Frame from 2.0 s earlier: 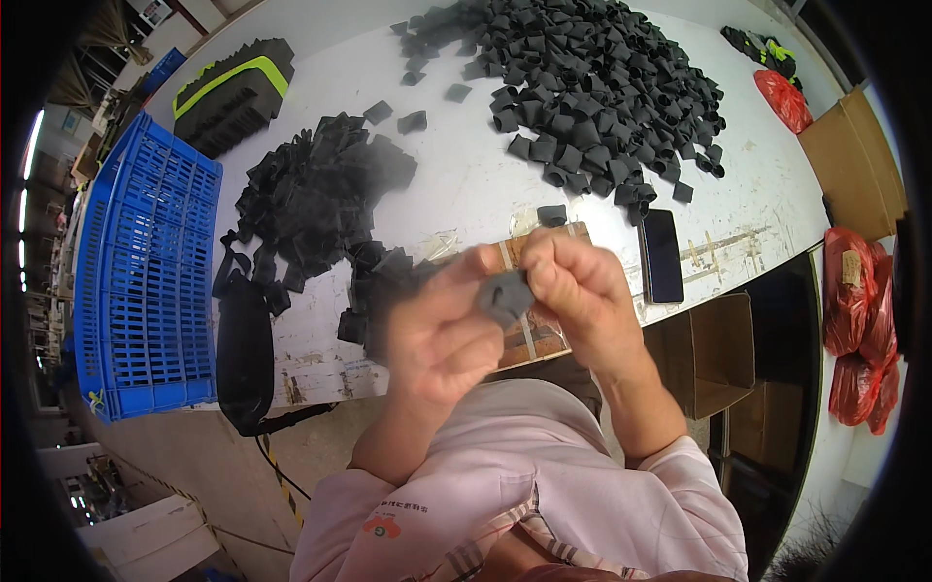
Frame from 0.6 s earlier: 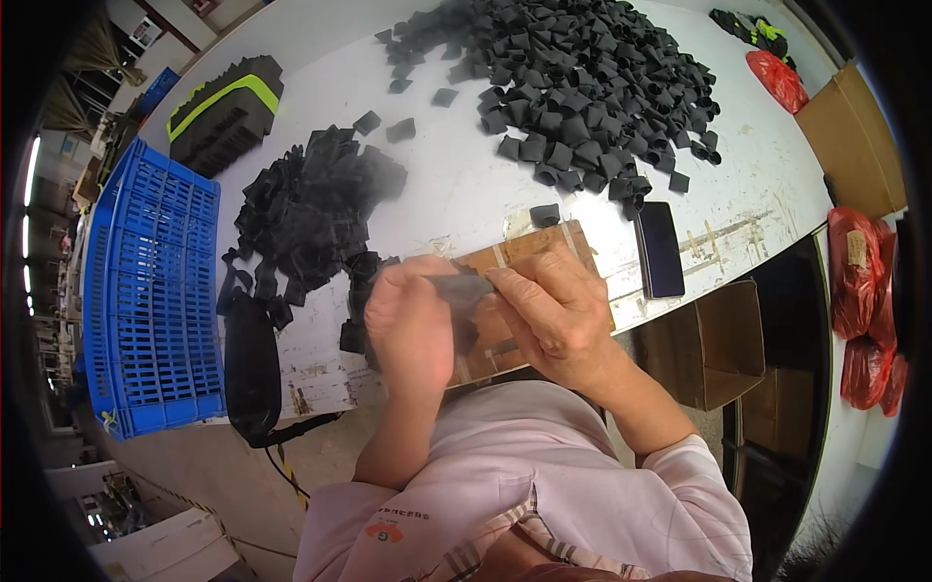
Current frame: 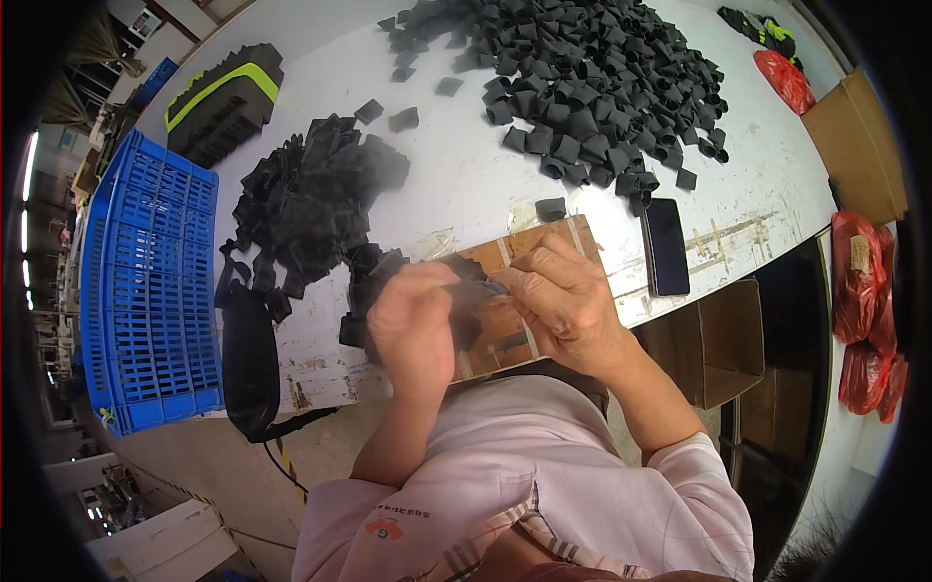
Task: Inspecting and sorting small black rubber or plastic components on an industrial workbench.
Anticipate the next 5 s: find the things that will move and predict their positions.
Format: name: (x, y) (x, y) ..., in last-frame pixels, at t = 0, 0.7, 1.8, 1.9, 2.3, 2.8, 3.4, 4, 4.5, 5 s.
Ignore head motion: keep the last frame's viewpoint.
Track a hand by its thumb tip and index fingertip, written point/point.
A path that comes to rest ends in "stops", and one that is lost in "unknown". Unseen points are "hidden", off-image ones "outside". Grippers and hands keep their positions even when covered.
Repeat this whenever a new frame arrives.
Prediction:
small black fabric sleeve: (473, 292) (525, 201) hidden hidden hidden hidden hidden hidden hidden hidden
small black fabric sleeve: hidden hidden (497, 309) (498, 305) (498, 318) (500, 291) (476, 287) (477, 279) (472, 280) hidden
left hand: (440, 294)/(441, 294) (451, 254)/(448, 237) (489, 314)/(489, 307) (488, 313)/(482, 303) (473, 309)/(471, 293) (474, 280)/(468, 247) (431, 283)/(440, 276) (485, 285)/(479, 267) (442, 290)/(442, 274) (426, 282)/(420, 277)
right hand: (511, 297)/(507, 279) (542, 210)/(538, 201) (507, 321)/(509, 309) (510, 311)/(510, 301) (518, 309)/(509, 320) (513, 268)/(516, 271) (509, 300)/(514, 278) (519, 297)/(517, 285) (512, 295)/(513, 284) (527, 317)/(532, 328)

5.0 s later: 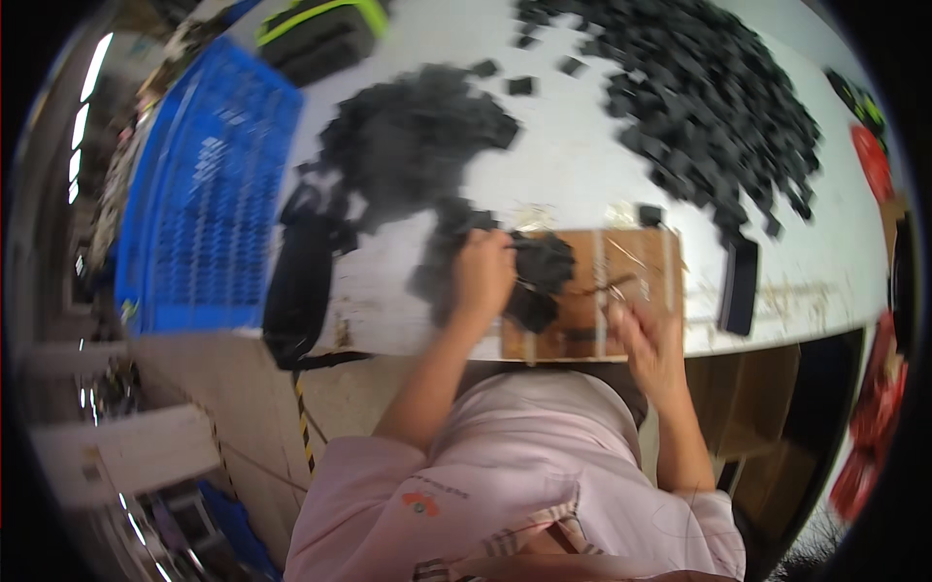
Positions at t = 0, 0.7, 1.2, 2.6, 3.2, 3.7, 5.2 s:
small black fabric sleeve: hidden hidden hidden (554, 309) (616, 298) (611, 280) hidden
left hand: (511, 251)/(506, 244) (496, 253)/(493, 249) (434, 495)/(397, 489) (545, 308)/(536, 297) (581, 292)/(603, 256) (606, 276)/(611, 227) (537, 324)/(529, 305)
right hand: (615, 313)/(613, 324) (538, 250)/(538, 247) (538, 241)/(535, 237) (569, 310)/(570, 299) (645, 274)/(635, 303) (629, 281)/(645, 254) (585, 323)/(591, 340)

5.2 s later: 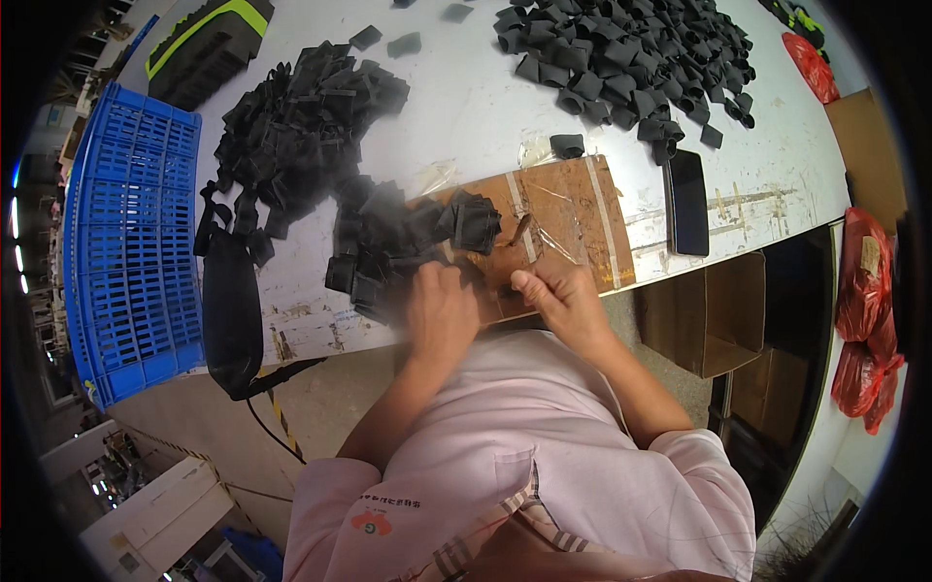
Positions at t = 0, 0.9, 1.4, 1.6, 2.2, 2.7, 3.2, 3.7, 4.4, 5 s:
small black fabric sleeve: hidden (505, 290) (493, 288) (491, 292) (500, 281) (511, 221) (529, 232) (523, 226) (499, 229) (502, 204)
left hand: (469, 289)/(454, 271) (459, 284)/(473, 295) (471, 289)/(474, 288) (488, 303)/(484, 294) (483, 287)/(477, 262) (477, 219)/(490, 178) (516, 237)/(511, 186) (522, 229)/(515, 184) (455, 222)/(462, 214) (490, 204)/(493, 219)
right hand: (516, 279)/(529, 295) (533, 293)/(536, 293) (502, 326)/(513, 297) (495, 307)/(501, 281) (511, 277)/(510, 272) (532, 175)/(534, 213) (534, 201)/(538, 227) (526, 199)/(532, 215) (532, 241)/(531, 219) (539, 229)/(536, 209)

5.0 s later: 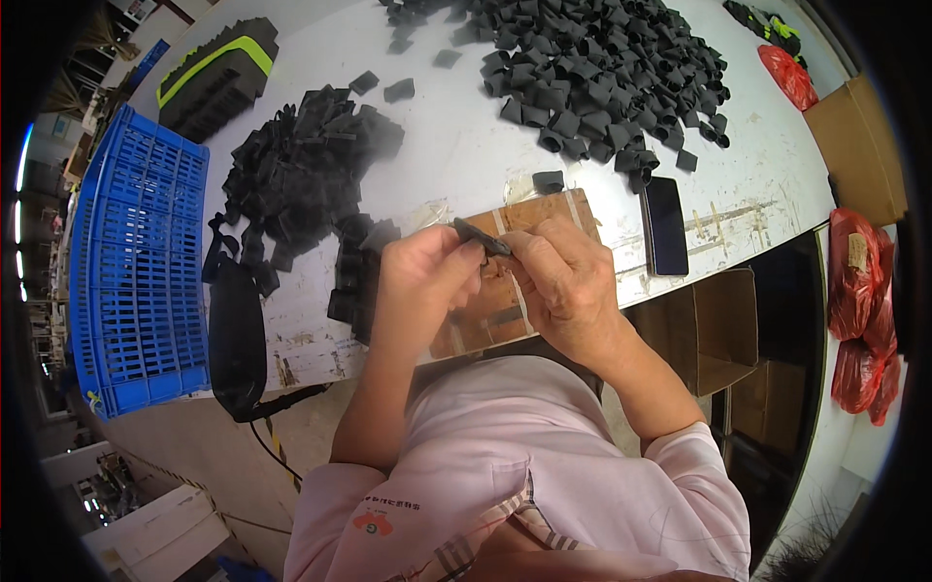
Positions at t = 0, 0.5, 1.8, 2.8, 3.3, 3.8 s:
small black fabric sleeve: (482, 240) (549, 234) hidden hidden hidden hidden
small black fabric sleeve: hidden hidden (520, 308) (510, 319) (522, 294) (513, 247)
left hand: (472, 241)/(476, 254) (491, 293)/(480, 253) (462, 295)/(489, 297) (490, 302)/(499, 304) (503, 296)/(508, 292) (468, 213)/(476, 215)
right hand: (515, 260)/(511, 243) (569, 246)/(553, 276) (535, 283)/(525, 294) (531, 301)/(523, 308) (571, 279)/(550, 285) (519, 260)/(505, 224)

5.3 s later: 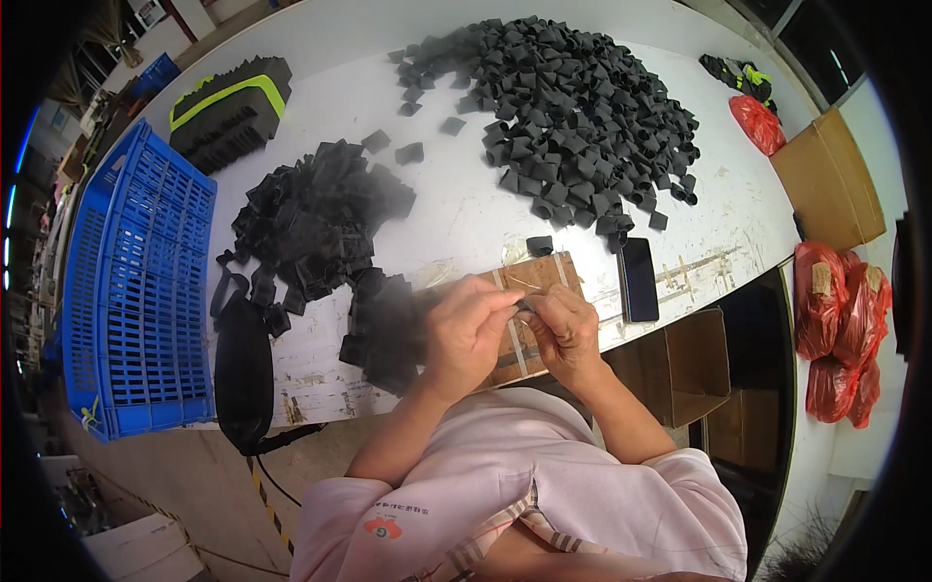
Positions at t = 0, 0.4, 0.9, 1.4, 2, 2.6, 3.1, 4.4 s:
small black fabric sleeve: hidden hidden hidden hidden hidden (455, 343) (476, 346) (507, 306)
left hand: (510, 306)/(517, 295) (512, 307)/(516, 297) (505, 308)/(509, 301) (463, 295)/(448, 277) (425, 305)/(421, 302) (442, 331)/(441, 327) (477, 349)/(474, 354) (481, 291)/(490, 277)
right hand: (522, 316)/(527, 307) (520, 321)/(525, 308) (518, 323)/(521, 308) (567, 252)/(558, 253) (459, 333)/(453, 317) (470, 324)/(464, 319) (475, 356)/(482, 344) (519, 277)/(517, 302)

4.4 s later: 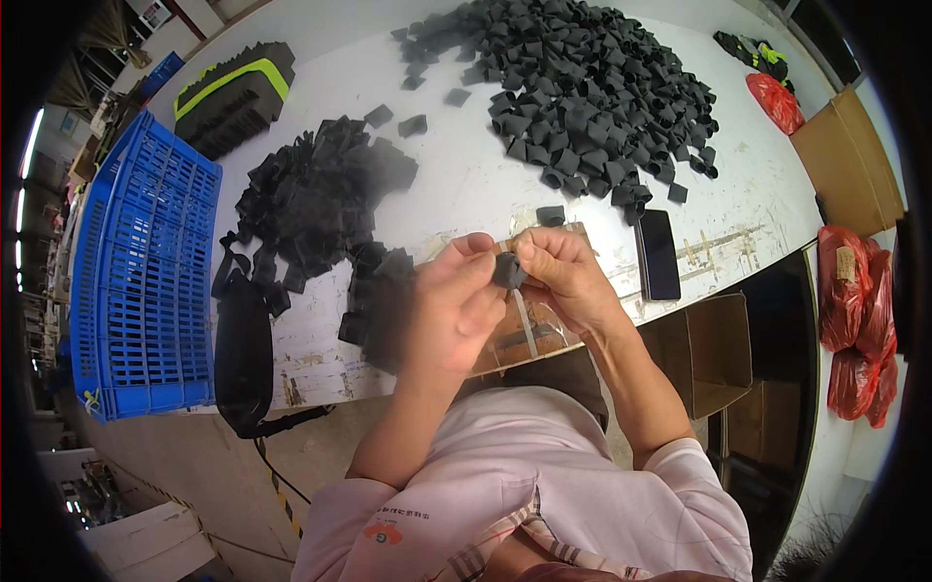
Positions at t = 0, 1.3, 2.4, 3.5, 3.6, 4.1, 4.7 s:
left hand: (479, 254)/(489, 238) (472, 266)/(478, 255) (472, 264)/(472, 263) (484, 329)/(489, 323) (487, 347)/(492, 342) (489, 334)/(489, 326) (501, 329)/(500, 315)
right hand: (521, 237)/(520, 266) (510, 295)/(528, 268) (516, 285)/(532, 282) (509, 315)/(509, 334) (505, 310)/(495, 319) (512, 325)/(518, 322) (520, 313)/(513, 313)

